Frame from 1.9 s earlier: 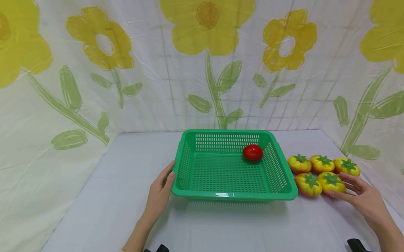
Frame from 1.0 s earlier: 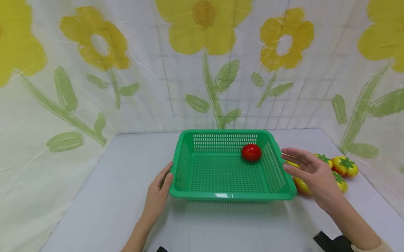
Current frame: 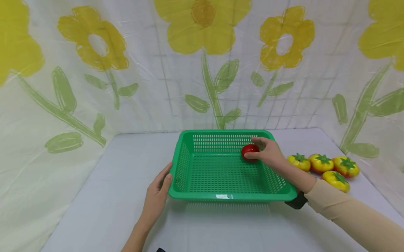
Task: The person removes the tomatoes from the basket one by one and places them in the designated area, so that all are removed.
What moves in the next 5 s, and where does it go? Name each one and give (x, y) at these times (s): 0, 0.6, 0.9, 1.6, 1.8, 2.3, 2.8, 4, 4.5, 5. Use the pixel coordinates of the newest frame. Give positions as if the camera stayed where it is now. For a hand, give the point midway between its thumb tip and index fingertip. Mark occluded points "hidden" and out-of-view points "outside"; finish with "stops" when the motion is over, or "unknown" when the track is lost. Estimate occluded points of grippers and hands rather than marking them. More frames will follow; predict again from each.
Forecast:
red and yellow tomato: (251, 153) (248, 156) (248, 159) (248, 160) (248, 161) (246, 165) (244, 167) (259, 163) (265, 163) (276, 163)
right hand: (246, 147) (245, 151) (245, 152) (245, 155) (244, 156) (241, 159) (239, 162) (258, 157) (265, 157) (279, 157)

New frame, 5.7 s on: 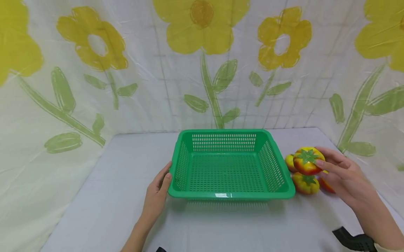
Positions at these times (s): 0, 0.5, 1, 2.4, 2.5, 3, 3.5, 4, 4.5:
red and yellow tomato: (309, 161) (335, 164) (349, 166) (363, 179) (363, 179) (361, 185) (356, 186) (360, 187) (360, 187)
right hand: (314, 155) (341, 158) (353, 160) (369, 171) (370, 171) (364, 173) (362, 175) (364, 171) unknown

